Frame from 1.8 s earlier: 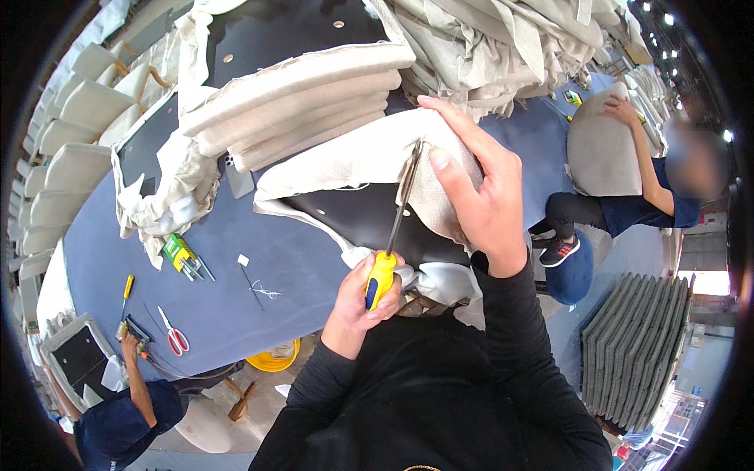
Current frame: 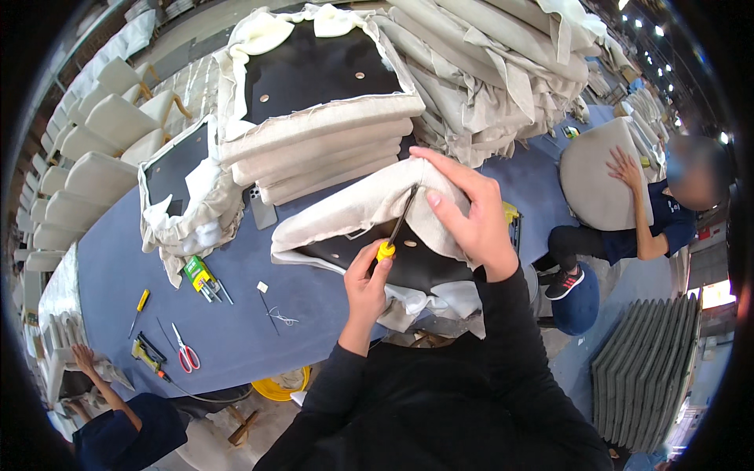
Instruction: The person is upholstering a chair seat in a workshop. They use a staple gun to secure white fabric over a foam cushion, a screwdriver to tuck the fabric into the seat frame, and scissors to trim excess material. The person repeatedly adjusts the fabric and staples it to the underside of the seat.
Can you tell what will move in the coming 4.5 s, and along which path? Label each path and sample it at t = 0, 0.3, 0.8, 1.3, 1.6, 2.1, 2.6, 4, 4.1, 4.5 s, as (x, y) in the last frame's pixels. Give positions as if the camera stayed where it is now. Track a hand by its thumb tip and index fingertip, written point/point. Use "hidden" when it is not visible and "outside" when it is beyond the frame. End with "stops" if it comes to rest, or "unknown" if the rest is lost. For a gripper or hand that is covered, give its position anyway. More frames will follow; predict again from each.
chair seat with off-white fabric and black underside: (379, 239) (386, 239) (384, 252) (393, 245) (386, 255) (412, 257) (433, 252) (421, 246) (410, 249) (383, 238)
long screwdriver with yellow and blue handle: (390, 243) (392, 253) (359, 304) (245, 332) (261, 325) stops
small tuft of white padding: hidden hidden hidden hidden hidden hidden hidden hidden (411, 199) (414, 268)
left hand: (387, 258)/(384, 242) (385, 263)/(391, 252) (349, 305)/(367, 314) (261, 335)/(247, 334) (277, 310)/(258, 302) (411, 217)/(422, 180) (432, 204)/(439, 185) (421, 208)/(415, 191) (403, 202)/(401, 192) (410, 277)/(404, 276)
right hand: (431, 199)/(419, 155) (440, 199)/(430, 155) (420, 220)/(406, 170) (433, 199)/(432, 155) (409, 238)/(411, 183) (450, 206)/(446, 187) (481, 180)/(476, 171) (440, 158)/(434, 171) (425, 157)/(419, 166) (423, 141)/(420, 152)

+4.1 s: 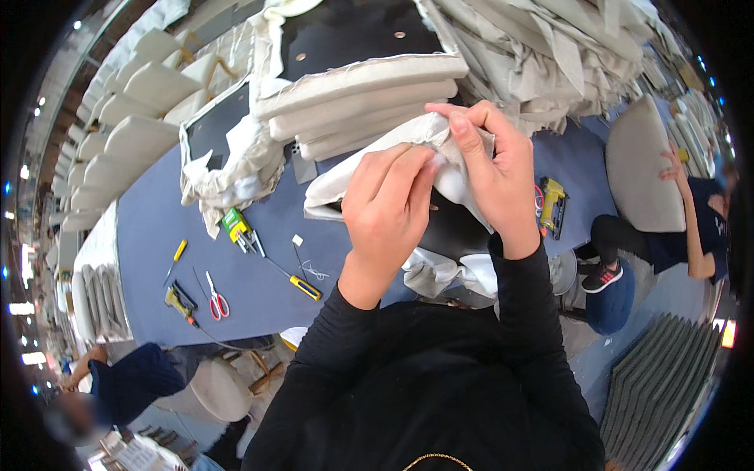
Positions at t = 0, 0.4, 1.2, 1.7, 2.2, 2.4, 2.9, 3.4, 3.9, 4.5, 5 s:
chair seat with off-white fabric and black underside: (434, 212) (408, 198) (373, 221) (376, 229) (430, 237) (467, 239) (457, 237) (453, 243) (458, 236) (465, 257) (450, 267)
small tuft of white padding: (438, 160) (440, 233) (332, 338) (313, 355) hidden hidden hidden hidden hidden hidden hidden
left hand: (430, 163)/(427, 151) (434, 242)/(429, 240) (418, 294)/(421, 291) (319, 358)/(310, 355) (425, 246)/(430, 194) (470, 257)/(482, 202) (438, 254)/(443, 197) (442, 271)/(446, 212) (446, 262)/(438, 205) (459, 305)/(485, 276) (452, 313)/(480, 233)
right hand: (452, 116)/(449, 126) (452, 99)/(452, 111) (428, 119)/(428, 132) (455, 213)/(464, 206) (463, 261)/(468, 261) (477, 288)/(482, 284) (490, 247)/(436, 267) (493, 279)/(463, 234) (480, 291)/(448, 261) (495, 297)/(482, 230) (463, 323)/(478, 237)

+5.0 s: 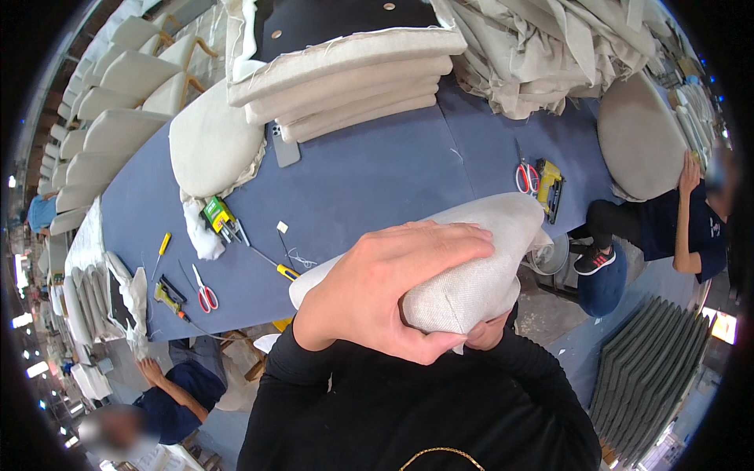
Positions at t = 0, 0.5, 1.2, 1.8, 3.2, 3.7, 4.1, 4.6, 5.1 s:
chair seat with off-white fabric and black underside: (448, 277) (438, 250) (455, 265) (481, 279) (435, 256) (359, 272) (389, 208) (349, 232) (363, 219)
left hand: (449, 333)/(484, 248) (361, 327)/(353, 236) (488, 400)/(517, 384) (468, 343)/(478, 332) (446, 308)/(426, 221) (482, 285)/(462, 213) (541, 272)/(534, 216) (468, 257)/(452, 195) (381, 231)/(349, 171)
right hand: (460, 333)/(477, 236) (380, 332)/(378, 264) (473, 345)/(481, 299) (461, 311)/(475, 260) (446, 291)/(468, 220) (387, 295)/(379, 261) (310, 273)/(300, 268) (311, 234)/(314, 229) (460, 289)/(462, 288)

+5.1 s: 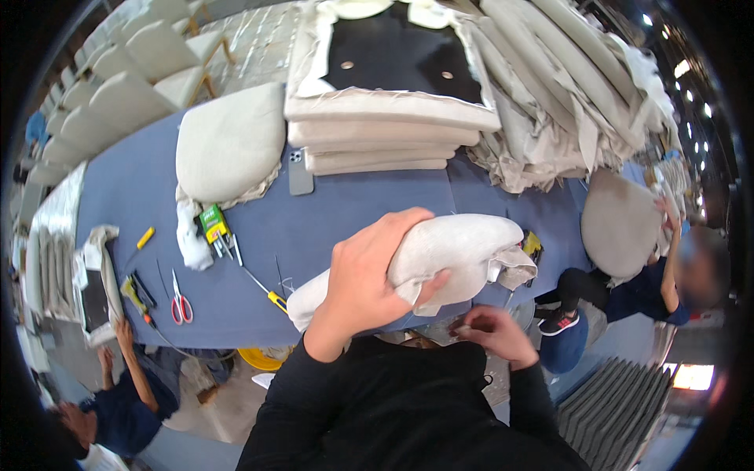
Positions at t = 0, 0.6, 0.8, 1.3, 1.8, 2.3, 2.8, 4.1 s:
chair seat with off-white fabric and black underside: (430, 259) (480, 287) (478, 285) (480, 289) (482, 293) (482, 292) (352, 247) (442, 239)
yellow pneumatic staple gun: (533, 247) (533, 247) (533, 247) (533, 247) (533, 247) (533, 247) (533, 247) (552, 251)
left hand: (442, 271)/(427, 217) (507, 336)/(516, 288) (503, 329)/(515, 289) (506, 335)/(520, 295) (505, 341)/(518, 294) (500, 339)/(509, 292) (247, 228)/(227, 215) (419, 181)/(385, 156)
right hand: (463, 332)/(464, 332) (534, 326)/(544, 338) (532, 328)/(545, 341) (525, 339)/(543, 348) (521, 336)/(541, 346) (522, 347)/(532, 350) (435, 288)/(432, 295) (542, 237)/(524, 231)

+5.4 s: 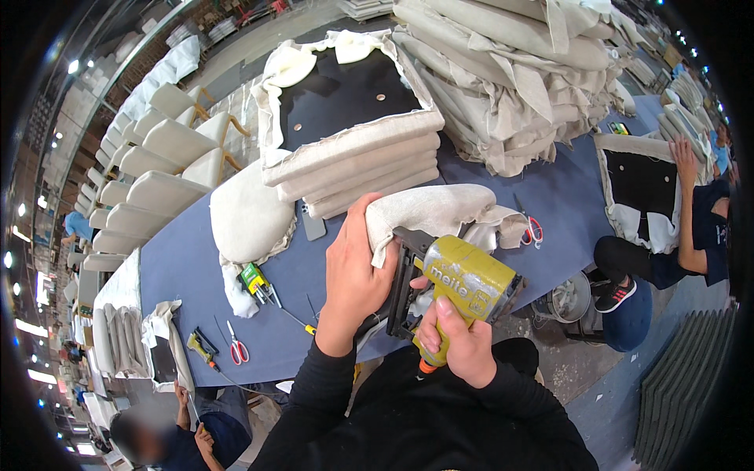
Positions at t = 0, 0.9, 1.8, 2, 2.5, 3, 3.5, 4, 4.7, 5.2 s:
chair seat with off-white fabric and black underside: (424, 230) (421, 241) (394, 258) (351, 277) (363, 271) (445, 277) (442, 296) (457, 288) (418, 259) (427, 249)
yellow pneumatic staple gun: (454, 288) (455, 300) (517, 277) (536, 260) (494, 269) stops
left hand: (391, 237)/(376, 194) (390, 246)/(379, 204) (360, 259)/(339, 223) (315, 292)/(299, 257) (354, 319)/(337, 244) (458, 345)/(482, 301) (444, 274)/(457, 270) (376, 338)/(372, 312) (427, 274)/(416, 225) (433, 262)/(415, 211)
right hand: (441, 294)/(416, 280) (435, 306)/(412, 292) (499, 283)/(492, 278) (528, 275)/(538, 260) (539, 194)/(537, 183) (491, 232)/(462, 238) (494, 243)/(465, 241) (554, 214)/(549, 194) (473, 275)/(491, 220) (458, 264)/(500, 222)

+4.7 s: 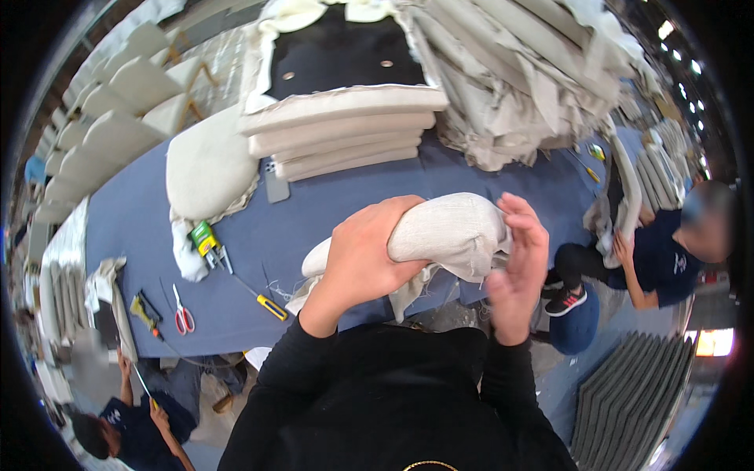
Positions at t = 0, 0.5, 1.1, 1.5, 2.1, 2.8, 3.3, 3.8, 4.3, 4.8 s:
chair seat with off-white fabric and black underside: (418, 241) (430, 233) (443, 239) (433, 228) (402, 219) (403, 229) (387, 234) (382, 232) (381, 226) (403, 198)
long screwdriver with yellow and blue handle: (260, 298) (260, 298) (263, 294) (309, 298) (389, 242) (339, 254) (315, 263) (307, 263) (385, 256) (413, 231)
left hand: (423, 259)/(423, 205) (433, 247)/(425, 189) (277, 292)/(262, 290) (317, 296)/(318, 292) (386, 262)/(384, 227) (322, 267)/(334, 239) (302, 268)/(317, 252) (297, 270)/(306, 245) (376, 263)/(392, 246) (398, 235)/(421, 235)
right hand: (487, 270)/(507, 217) (464, 254)/(514, 220) (553, 195)/(546, 167) (534, 177)/(528, 153) (448, 164)/(457, 125) (435, 179)/(446, 131) (417, 186)/(428, 134) (418, 188)/(428, 137) (430, 193)/(441, 139) (458, 168)/(469, 126)

